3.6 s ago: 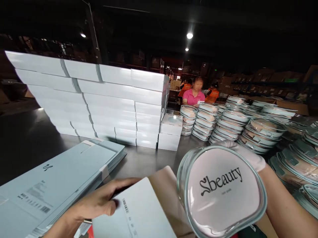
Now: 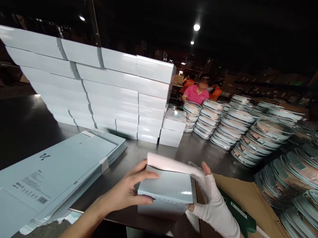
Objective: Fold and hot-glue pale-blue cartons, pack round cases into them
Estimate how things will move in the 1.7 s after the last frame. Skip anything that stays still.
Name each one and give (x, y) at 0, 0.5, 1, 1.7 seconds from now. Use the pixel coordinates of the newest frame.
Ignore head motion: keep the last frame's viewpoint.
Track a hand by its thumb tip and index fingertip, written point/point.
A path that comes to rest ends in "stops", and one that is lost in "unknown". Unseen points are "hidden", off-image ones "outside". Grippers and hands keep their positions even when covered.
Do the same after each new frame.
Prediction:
pale-blue carton: (166, 188) (162, 188) (190, 175) (176, 115)
left hand: (153, 201)/(158, 177) (154, 198)/(161, 192) (148, 179)/(148, 159) (64, 143)/(39, 148)
right hand: (191, 202)/(205, 164) (182, 202)/(173, 192) (189, 181)/(195, 165) (175, 125)/(180, 113)

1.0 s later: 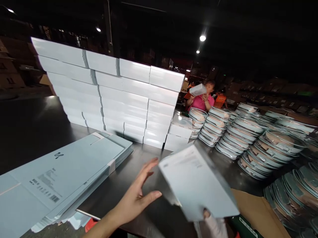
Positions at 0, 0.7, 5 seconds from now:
pale-blue carton: (198, 185) (183, 122) (184, 122)
pale-blue carton: (60, 173) (66, 171) outside
left hand: (156, 186)/(156, 165) (79, 144)/(56, 148) outside/(146, 226)
right hand: (196, 192)/(202, 174) (182, 132)/(187, 121) outside/(194, 203)

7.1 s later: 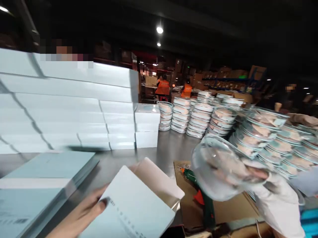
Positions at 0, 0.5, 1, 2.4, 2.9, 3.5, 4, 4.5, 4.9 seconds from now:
green hot glue gun: (201, 192) (201, 192) (201, 192) (168, 186) (203, 176) (195, 182) stops
pale-blue carton: (137, 205) (142, 195) (138, 196) (148, 182) (147, 185) (145, 185) (144, 187) (157, 182) (151, 96)
round clear Sbeauty case: (221, 169) (143, 179) hidden hidden hidden hidden hidden hidden hidden
left hand: (106, 194)/(118, 195) (112, 194)/(128, 176) (110, 193)/(112, 186) (148, 195)/(148, 176) (138, 196)/(140, 176) (136, 202)/(139, 182) (134, 200)/(140, 193) (123, 179)/(122, 163) (16, 176)/(19, 169)
right hand: (248, 178)/(248, 172) (194, 179)/(194, 170) (160, 193)/(172, 169) (164, 201)/(164, 205) (200, 192)/(189, 197) (179, 186)/(187, 153) (160, 198)/(151, 185) (166, 186)/(168, 169) (156, 106)/(158, 95)

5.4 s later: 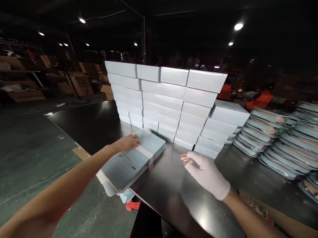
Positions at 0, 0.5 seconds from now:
white paper band: (144, 151) (133, 146)
right hand: (186, 162)/(180, 160) (133, 146)/(136, 146)

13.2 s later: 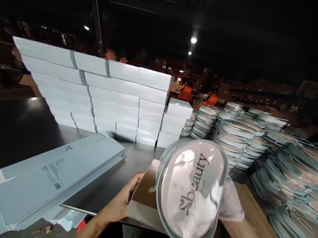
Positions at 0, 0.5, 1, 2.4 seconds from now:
pale-blue carton: (147, 198) (164, 205) (160, 194) (171, 180)
left hand: (144, 214)/(155, 175) (140, 221)/(153, 172) (135, 195)/(144, 185) (166, 195)/(167, 175)

